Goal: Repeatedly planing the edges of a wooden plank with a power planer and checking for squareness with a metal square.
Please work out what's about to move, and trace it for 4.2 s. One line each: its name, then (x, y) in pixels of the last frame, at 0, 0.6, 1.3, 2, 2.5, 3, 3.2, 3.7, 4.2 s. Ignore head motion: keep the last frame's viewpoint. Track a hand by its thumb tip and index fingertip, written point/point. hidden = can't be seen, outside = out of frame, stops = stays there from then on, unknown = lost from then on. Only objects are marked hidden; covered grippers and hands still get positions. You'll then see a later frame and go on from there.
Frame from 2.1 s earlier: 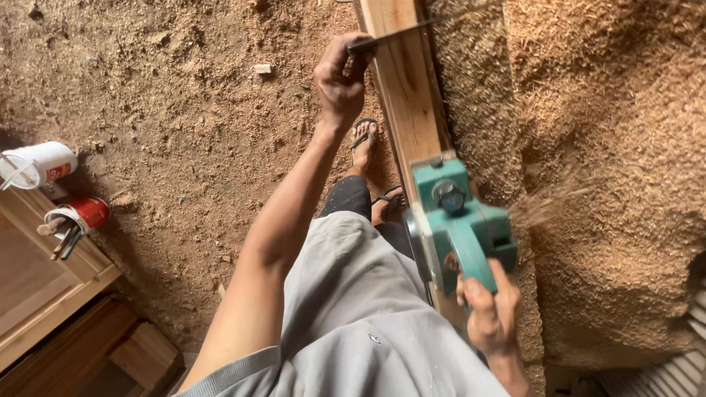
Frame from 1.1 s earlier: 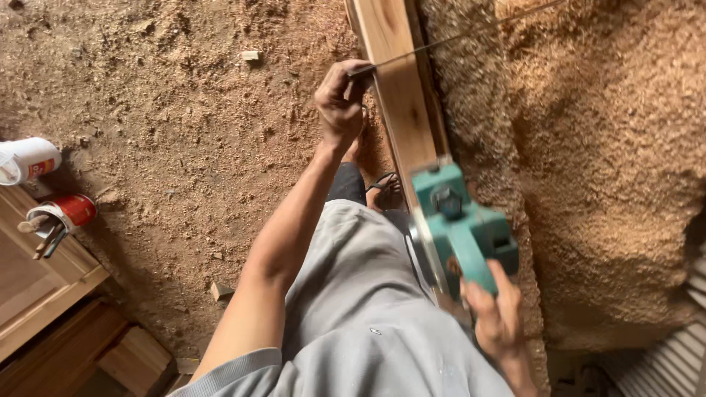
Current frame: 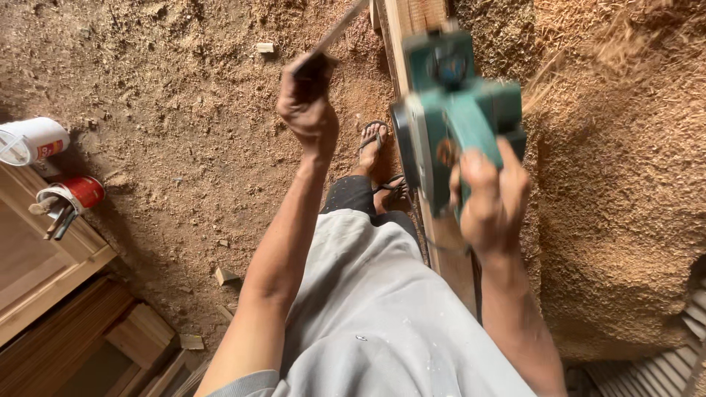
teal electric planer: (456, 119) (478, 281) (479, 282) (430, 62) (481, 308) (480, 311) (476, 264) (448, 76) (478, 253)
metal try square: (327, 44) (423, 91) (419, 91) (280, 31) (399, 86) (408, 93) (415, 101) (284, 42) (407, 64)
left hand: (324, 81)/(320, 70) (392, 109)/(396, 103) (396, 127)/(401, 102) (298, 73)/(289, 63) (386, 98)/(397, 95) (394, 105)/(399, 102) (395, 111)/(399, 104) (294, 79)/(287, 73) (386, 81)/(388, 66)
right hand: (473, 159)/(463, 177) (493, 342)/(479, 334) (493, 348)/(478, 341) (463, 45)/(450, 65) (494, 369)/(481, 360) (492, 377)/(479, 368) (492, 328)/(478, 324) (468, 93)/(448, 109) (494, 313)/(479, 302)

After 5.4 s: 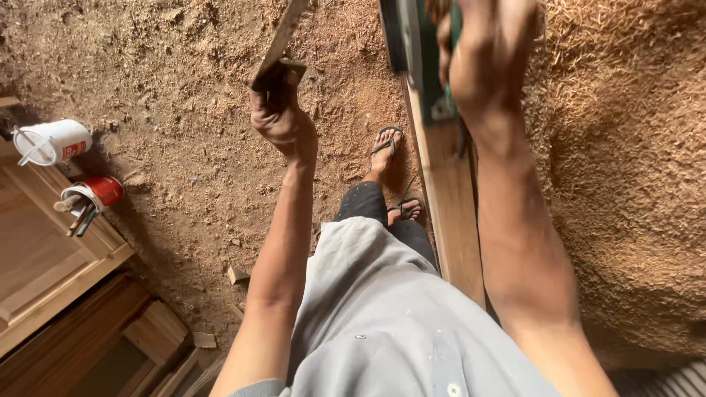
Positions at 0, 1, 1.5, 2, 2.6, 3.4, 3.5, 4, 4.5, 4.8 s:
teal electric planer: (425, 39) (496, 359) (483, 248) (455, 150) (495, 351) (467, 160) (452, 112) (487, 284) (497, 383) (495, 349)
metal try square: (277, 50) (429, 148) (417, 150) (334, 106) (425, 122) (345, 97) (297, 95) (414, 152) (424, 177) (445, 184)
left hand: (290, 90)/(280, 84) (416, 168)/(418, 154) (403, 163)/(406, 152) (345, 141)/(332, 129) (409, 137)/(412, 132) (336, 136)/(332, 125) (307, 130)/(299, 125) (383, 186)/(381, 176) (419, 190)/(419, 184) (418, 196)/(426, 194)
right hand: outside/(446, 38) outside (495, 304)/(484, 301) (493, 145)/(475, 149) outside (484, 194)/(471, 203) (483, 124)/(464, 138) (500, 340)/(489, 336) outside outside

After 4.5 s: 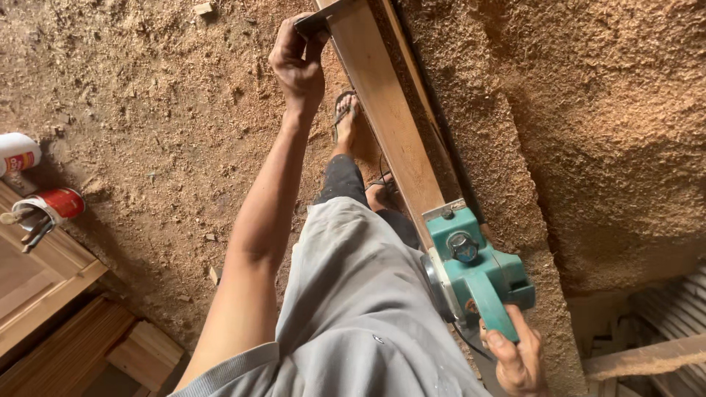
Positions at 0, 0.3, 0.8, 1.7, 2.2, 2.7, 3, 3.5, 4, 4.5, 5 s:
teal electric planer: (475, 271) (451, 208) (358, 13) (475, 273) (429, 161) outside (369, 40) (486, 298) (436, 179) outside (426, 169)
metal try square: (322, 15) (348, 18) outside (320, 12) (339, 21) outside outside (316, 44) (345, 48) outside (332, 46)
left hand: (323, 37)/(320, 27) (324, 46)/(329, 36) (241, 3)/outside (317, 34)/(318, 23) (321, 46)/(323, 29) (210, 0)/outside (263, 45)/(252, 28) (329, 61)/(326, 50) (330, 65)/(334, 55) (223, 31)/(208, 24) (314, 82)/(310, 70)
right hand: (495, 338)/(484, 327) (473, 271)/(463, 273) (380, 58)/(382, 91) (497, 337)/(485, 330) (453, 218)/(445, 225) outside (392, 79)/(388, 102) (506, 363)/(492, 349) (460, 239)/(451, 244) outside (451, 222)/(442, 223)

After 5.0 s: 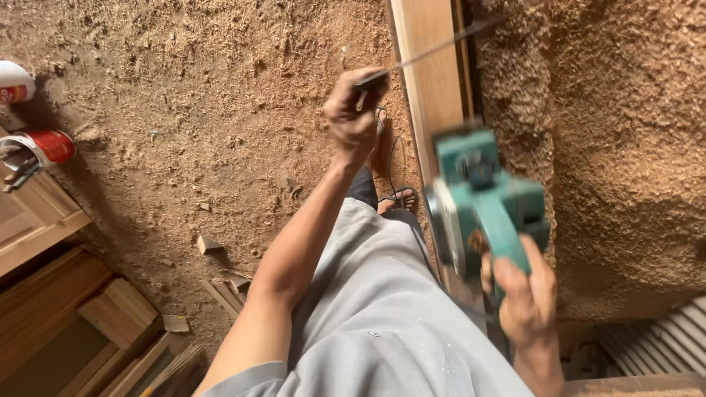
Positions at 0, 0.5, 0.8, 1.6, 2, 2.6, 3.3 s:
teal electric planer: (483, 206) (497, 326) (489, 260) (429, 17) (486, 253) (472, 196) (436, 47)
metal try square: (408, 62) (414, 74) (417, 80) (293, 23) (411, 42) (417, 45) (276, 43)
left hand: (379, 93)/(380, 81) (400, 87)/(402, 95) (398, 96)/(405, 91) (310, 52)/(300, 42) (392, 59)/(393, 44) (386, 67)/(388, 48) (296, 71)/(284, 65)
right hand: (505, 266)/(488, 261) (513, 394)/(498, 376) (508, 326)/(491, 315) outside/(463, 24) (507, 321)/(490, 316) (493, 260)/(476, 259) (478, 32)/(452, 62)

